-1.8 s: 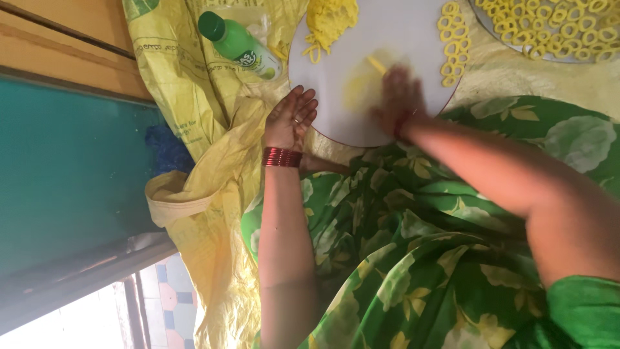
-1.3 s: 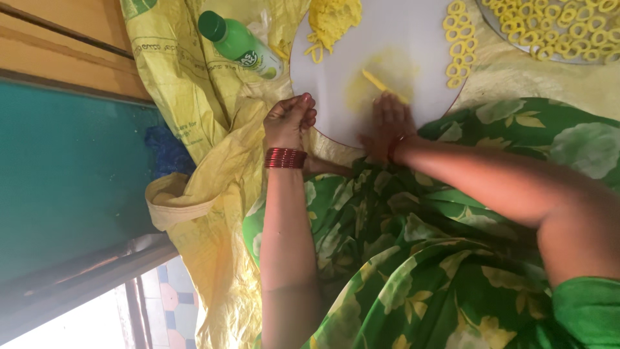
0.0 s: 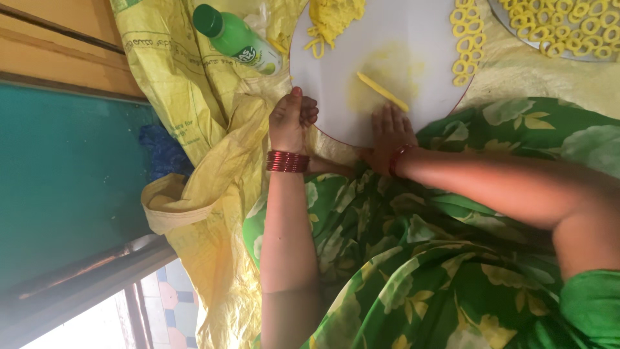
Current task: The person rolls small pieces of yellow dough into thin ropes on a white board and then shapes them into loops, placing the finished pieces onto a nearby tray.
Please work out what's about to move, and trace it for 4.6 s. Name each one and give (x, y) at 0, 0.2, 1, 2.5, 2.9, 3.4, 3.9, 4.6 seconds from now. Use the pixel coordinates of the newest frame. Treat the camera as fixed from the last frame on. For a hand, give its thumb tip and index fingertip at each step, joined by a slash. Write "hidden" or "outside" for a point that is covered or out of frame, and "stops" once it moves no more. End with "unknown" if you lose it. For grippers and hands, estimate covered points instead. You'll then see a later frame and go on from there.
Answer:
yellow dough rope: (383, 91) (385, 84) (375, 75) (369, 79) (373, 74) (378, 67) (384, 60) (406, 54)
left hand: (295, 90)/(305, 100) (297, 89)/(306, 99) (301, 92)/(301, 87) (316, 89)/(320, 84) (313, 91)/(317, 87) (316, 93)/(315, 89) (313, 94)/(312, 91) (296, 96)/(303, 103)
right hand: (358, 151)/(377, 111) (365, 139)/(386, 100) (365, 119)/(381, 79) (367, 69)/(391, 26) (356, 110)/(355, 74) (347, 132)/(347, 93) (379, 87)/(391, 42) (419, 42)/(440, 15)

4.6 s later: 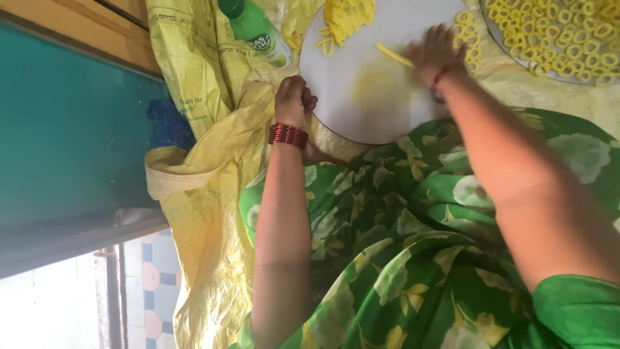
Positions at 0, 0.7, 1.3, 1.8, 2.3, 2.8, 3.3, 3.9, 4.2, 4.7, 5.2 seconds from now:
yellow dough rope: (399, 57) (404, 64) (398, 67) (393, 76) (394, 65) (400, 41) (408, 38) (411, 26) (390, 48) (399, 42) (391, 53)
left hand: (298, 77)/(303, 86) (327, 91)/(330, 86) (344, 69)/(333, 71) (329, 63)/(333, 58) (329, 65)/(327, 66) (339, 71)/(341, 63) (320, 41)/(328, 53) (334, 44)/(327, 36) (336, 46)/(331, 39) (342, 50)/(344, 48) (359, 51)/(356, 52)
right hand: (411, 46)/(432, 28) (375, 97)/(401, 70) (379, 112)/(408, 79) (374, 121)/(401, 89) (379, 112)/(402, 79) (397, 76)/(421, 38) (405, 59)/(436, 20) (403, 56)/(435, 15) (375, 99)/(395, 60) (385, 96)/(400, 60) (402, 68)/(407, 55)

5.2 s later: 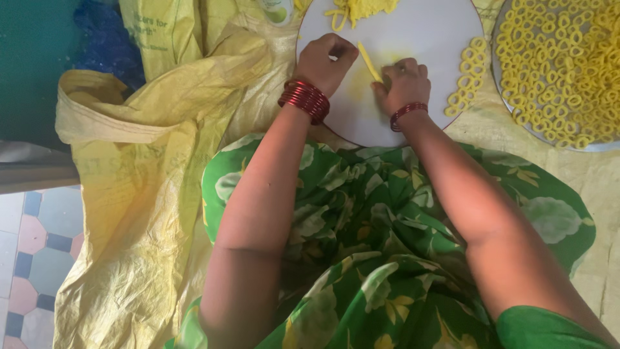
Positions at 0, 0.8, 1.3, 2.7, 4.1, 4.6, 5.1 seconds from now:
yellow dough rope: (372, 66) (386, 90) (415, 74) hidden hidden hidden (409, 76)
left hand: (354, 51)/(349, 51) (343, 77)/(340, 74) (334, 32)/(335, 34) (352, 87)/(340, 72) (350, 91)/(340, 79) stops
right hand: (378, 86)/(386, 74) (381, 71)/(375, 78) (422, 42)/(407, 54) (343, 118)/(369, 82) (348, 111)/(360, 77) (346, 112)/(360, 74) (440, 45)/(465, 24)

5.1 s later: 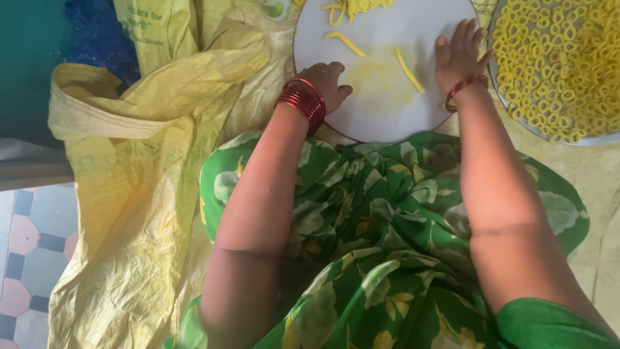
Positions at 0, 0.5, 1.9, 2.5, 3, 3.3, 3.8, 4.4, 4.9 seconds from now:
yellow dough rope: (408, 72) (373, 79) (402, 78) (409, 76) (386, 94) (384, 90) (399, 86) (407, 78) (389, 88)
right hand: (441, 41)/(466, 20) (338, 120)/(369, 87) (405, 93)/(432, 69) (399, 97)/(430, 70) (415, 85)/(439, 66) (372, 134)/(398, 108) (387, 122)/(418, 94) (440, 87)/(474, 62) (369, 141)/(393, 110)

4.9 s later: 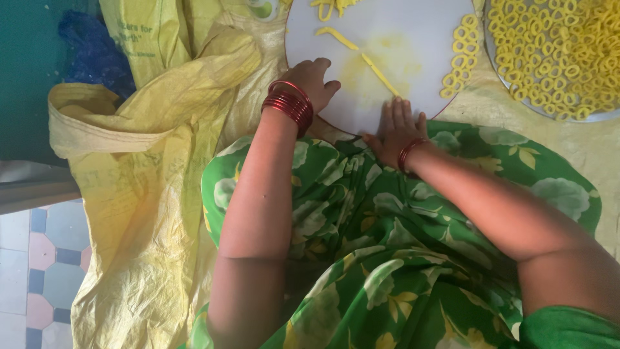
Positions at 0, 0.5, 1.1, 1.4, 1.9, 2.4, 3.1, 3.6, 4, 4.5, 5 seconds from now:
yellow dough rope: (381, 76) (382, 75) (392, 69) (369, 76) (383, 58) (400, 56) (390, 51) (382, 79) (389, 61) (398, 39) (391, 96)
right hand: (364, 131)/(387, 98) (364, 131)/(386, 100) (384, 93)/(411, 62) (355, 123)/(374, 90) (366, 97)/(392, 62) (393, 68)/(424, 38) (378, 66)/(408, 35) (338, 103)/(364, 68) (368, 58)/(396, 20) (384, 48)/(415, 16) (335, 106)/(361, 71)

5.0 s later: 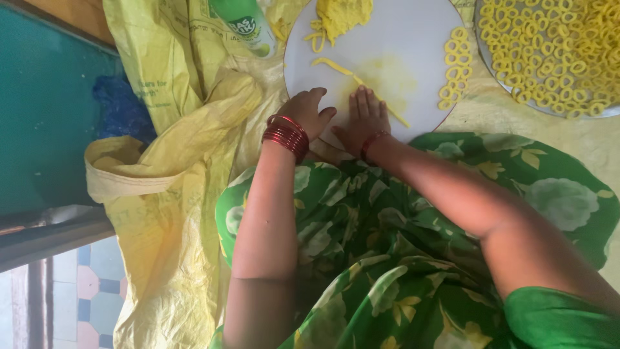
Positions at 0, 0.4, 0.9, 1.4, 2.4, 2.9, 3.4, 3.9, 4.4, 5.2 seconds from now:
yellow dough rope: (389, 110) (389, 66) (371, 90) (370, 91) (368, 94) (359, 105) (401, 102) (388, 93) (378, 99) (395, 113)
left hand: (333, 110)/(322, 91) (332, 109)/(321, 89) (331, 110)/(323, 90) (331, 113)/(322, 108) (334, 109)/(323, 110) (353, 111)/(359, 83) (315, 71)/(311, 64) (310, 65)/(309, 62) (314, 65)/(313, 60) (317, 65)/(315, 61)
right hand: (335, 127)/(357, 91) (376, 89)/(403, 52) (378, 84)/(405, 49) (361, 129)/(387, 94) (386, 106)/(386, 101) (370, 96)/(360, 100) (401, 83)/(395, 85) (390, 86)/(394, 81) (367, 123)/(390, 89) (349, 139)/(372, 104)

